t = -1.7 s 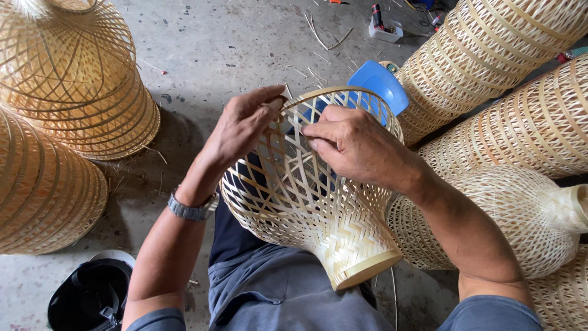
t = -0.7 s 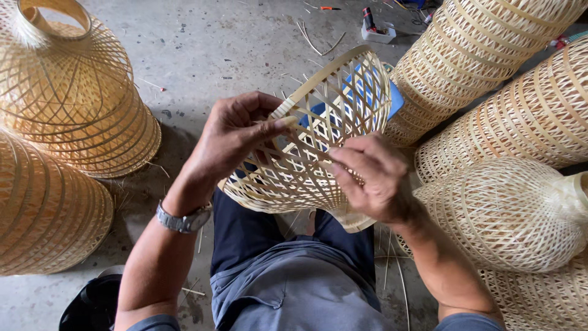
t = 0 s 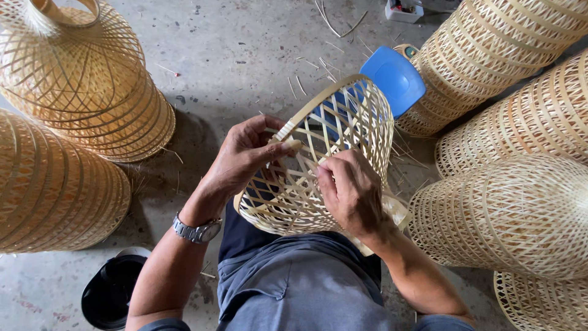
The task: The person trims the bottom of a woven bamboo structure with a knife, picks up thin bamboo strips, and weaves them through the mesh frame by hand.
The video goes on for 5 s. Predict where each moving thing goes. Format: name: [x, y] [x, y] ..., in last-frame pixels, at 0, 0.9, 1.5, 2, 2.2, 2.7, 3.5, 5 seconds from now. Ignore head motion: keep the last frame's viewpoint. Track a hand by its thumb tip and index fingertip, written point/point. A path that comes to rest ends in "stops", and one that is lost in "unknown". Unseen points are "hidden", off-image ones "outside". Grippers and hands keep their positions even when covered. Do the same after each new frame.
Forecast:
thin bamboo strip: [310, 160] [342, 183] [336, 188] [330, 181] [310, 166] [308, 160] [326, 178] [317, 166]
left hand: [289, 145]/[291, 134] [272, 118]/[281, 112] [295, 147]/[273, 99] [291, 141]/[271, 92] [291, 140]/[272, 92] [292, 141]/[274, 98] [297, 146]/[270, 94] [295, 144]/[271, 93]
right hand: [321, 167]/[328, 164] [362, 194]/[371, 189] [356, 199]/[366, 198] [347, 197]/[355, 195] [320, 180]/[323, 171] [318, 175]/[319, 164] [342, 195]/[351, 191] [332, 181]/[332, 173]

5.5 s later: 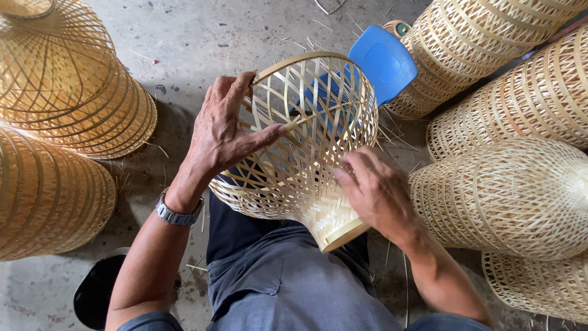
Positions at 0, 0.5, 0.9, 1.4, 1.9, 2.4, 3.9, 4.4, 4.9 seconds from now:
woven bamboo lampshade frame: [303, 149] [303, 146] [301, 148] [300, 152] [300, 155] [300, 155] [304, 160] [305, 163] [299, 159]
thin bamboo strip: [317, 156] [318, 160] [321, 164] [324, 168] [324, 166] [324, 166] [327, 168] [304, 153] [315, 164]
left hand: [282, 132]/[254, 75] [282, 131]/[251, 66] [287, 130]/[248, 72] [289, 132]/[240, 72] [288, 132]/[249, 80] [284, 129]/[251, 80] [237, 112]/[249, 100] [244, 111]/[257, 109] [261, 119]/[264, 114]
right hand: [335, 173]/[342, 162] [340, 178]/[345, 179] [341, 178]/[344, 178] [346, 184]/[350, 187] [345, 179]/[348, 181] [345, 179]/[348, 180] [350, 185]/[353, 189] [322, 163]/[328, 154] [326, 177]/[330, 172]

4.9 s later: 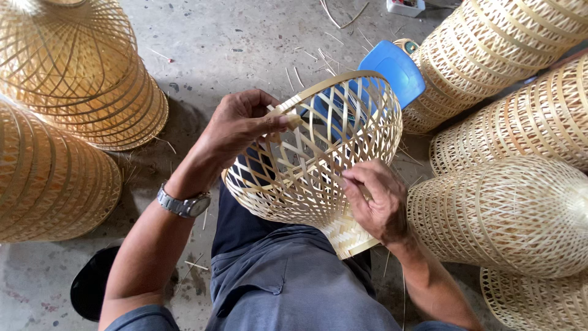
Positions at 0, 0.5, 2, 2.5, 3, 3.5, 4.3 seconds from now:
thin bamboo strip: [331, 165] [331, 167] [334, 175] stops
left hand: [285, 118]/[286, 113] [287, 115]/[289, 108] [288, 126]/[292, 116] [290, 131]/[293, 118] [292, 136]/[294, 119] [287, 128]/[292, 117] [288, 131]/[291, 123]
right hand: [340, 179]/[345, 174] [359, 185]/[367, 183] [363, 199]/[362, 203] [366, 197]/[363, 200] stops

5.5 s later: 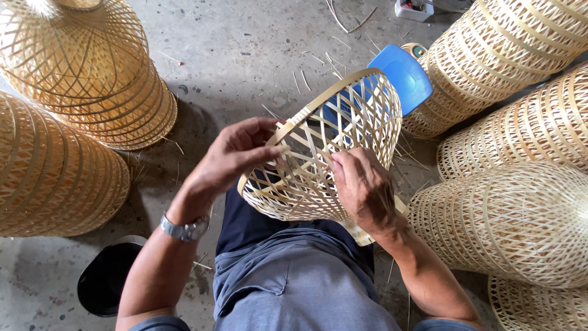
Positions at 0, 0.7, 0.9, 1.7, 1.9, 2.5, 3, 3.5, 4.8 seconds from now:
woven bamboo lampshade frame: [329, 156] [340, 148] [344, 151] [345, 147] [346, 148] [346, 145] [341, 147] [335, 143] [344, 143]
thin bamboo strip: [320, 158] [320, 162] [315, 165] [365, 155] [368, 154] [366, 152] [328, 148] [357, 152] [383, 164]
left hand: [277, 144]/[285, 125] [290, 147]/[299, 145] [295, 156]/[303, 148] [300, 166]/[302, 150] [300, 166]/[302, 149] [297, 146]/[301, 132] [291, 135]/[295, 131] [282, 133]/[287, 128] [274, 143]/[285, 146]
right hand: [332, 163]/[337, 159] [323, 174]/[328, 169] [318, 168]/[322, 163] [320, 166]/[322, 156] [321, 166]/[323, 150] [319, 161]/[320, 154] [322, 159]/[326, 150] [318, 172]/[327, 154] [301, 175]/[305, 151]

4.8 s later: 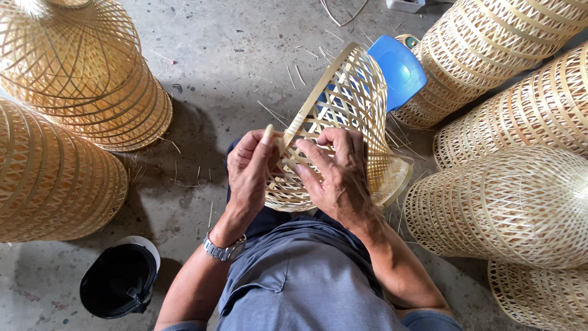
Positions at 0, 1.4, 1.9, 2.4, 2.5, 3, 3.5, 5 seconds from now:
woven bamboo lampshade frame: [338, 134] [357, 99] [371, 89] [372, 81] [369, 82] [367, 90] [371, 92] [363, 106]
thin bamboo strip: [379, 154] [427, 110] [436, 105] [442, 112] [441, 112] [427, 109] [411, 121] [400, 136]
left hand: [268, 137]/[279, 140] [285, 99]/[276, 79] [322, 132]/[307, 116] [320, 121]/[314, 112] [319, 126]/[314, 116] [288, 56]/[286, 42] [305, 71]/[308, 64] [301, 102]/[310, 81]
right hand: [296, 168]/[299, 145] [406, 158]/[403, 157] [408, 153]/[407, 160] [403, 158]/[403, 161] [402, 156]/[402, 160] [411, 160]/[411, 163] [415, 168]/[421, 156] [398, 178]/[393, 179]

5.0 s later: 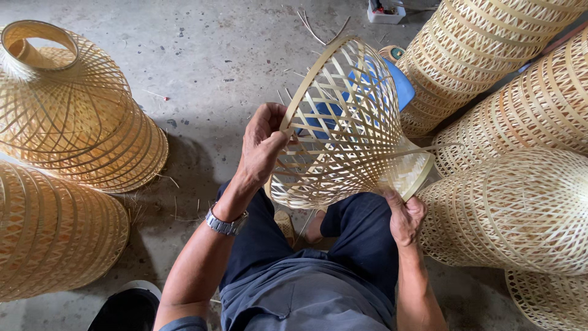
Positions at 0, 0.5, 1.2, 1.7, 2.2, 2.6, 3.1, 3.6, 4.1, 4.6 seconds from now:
woven bamboo lampshade frame: [345, 131] [347, 127] [344, 134] [340, 137] [360, 134] [352, 143] [317, 138] [308, 146] [306, 153] [305, 158]
thin bamboo strip: [381, 158] [390, 159] [380, 161] [366, 162] [414, 147] [381, 151] [339, 155] [354, 160] [355, 163] [367, 172]
left hand: [283, 136]/[290, 115] [279, 135]/[288, 120] [297, 137]/[294, 110] [285, 131]/[291, 115] [280, 127]/[289, 120] [280, 127]/[288, 124] [268, 129]/[277, 123] [259, 139]/[268, 131] [260, 143]/[270, 133] [257, 151]/[268, 142]
right hand: [390, 195]/[386, 195] [388, 195]/[388, 190] [389, 195]/[389, 200] [386, 196]/[383, 198] [420, 189]/[419, 190] [416, 183]/[414, 186] [358, 181]/[368, 177] [303, 181]/[302, 171] [306, 177]/[298, 162] [291, 185]/[291, 161]

